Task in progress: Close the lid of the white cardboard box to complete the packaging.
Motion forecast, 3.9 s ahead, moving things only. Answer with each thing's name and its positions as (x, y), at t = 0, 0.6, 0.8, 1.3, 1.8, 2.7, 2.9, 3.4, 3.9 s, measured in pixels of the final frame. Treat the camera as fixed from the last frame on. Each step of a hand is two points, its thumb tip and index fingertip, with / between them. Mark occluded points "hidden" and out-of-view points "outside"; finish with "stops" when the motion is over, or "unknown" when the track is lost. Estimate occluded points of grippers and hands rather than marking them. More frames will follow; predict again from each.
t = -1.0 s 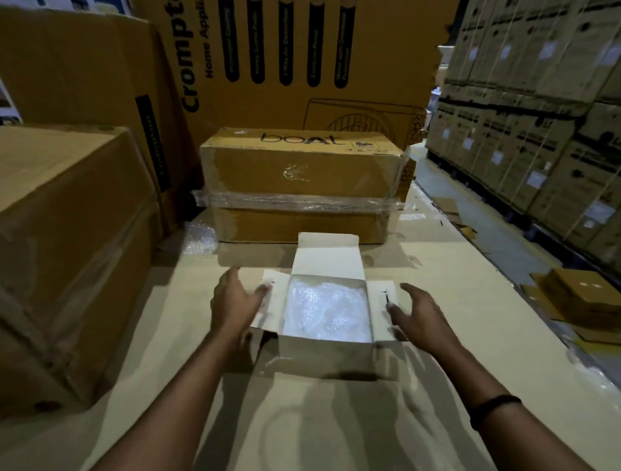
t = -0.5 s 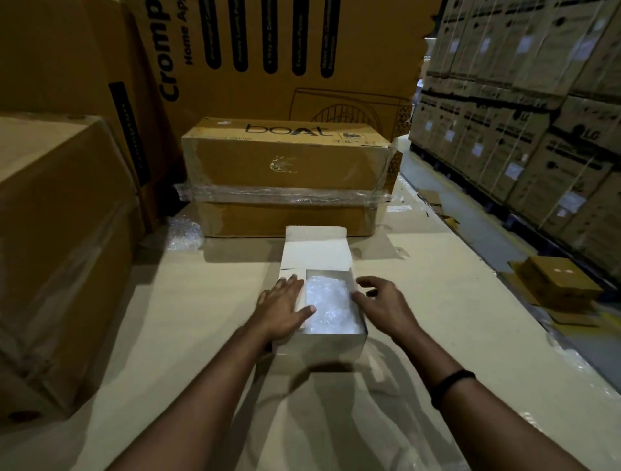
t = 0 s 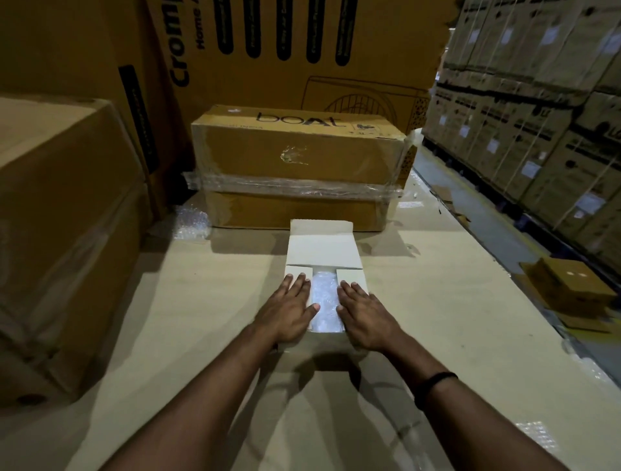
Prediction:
small white cardboard box: (324, 304) (329, 307) (328, 308) (329, 306) (327, 319) (323, 317) (322, 317) (324, 318) (309, 298)
left hand: (317, 300)/(308, 275) (302, 313)/(302, 288) (301, 313)/(303, 288) (301, 314)/(302, 288) (291, 303)/(290, 285) (306, 292)/(299, 273) (305, 295)/(299, 276) (303, 338)/(293, 308) (268, 317)/(272, 298)
right hand: (339, 304)/(341, 284) (352, 265)/(361, 256) (345, 239)/(351, 243) (355, 218)/(351, 220) (356, 307)/(352, 291) (336, 289)/(342, 269) (335, 292)/(342, 272) (336, 332)/(344, 298) (332, 312)/(335, 288)

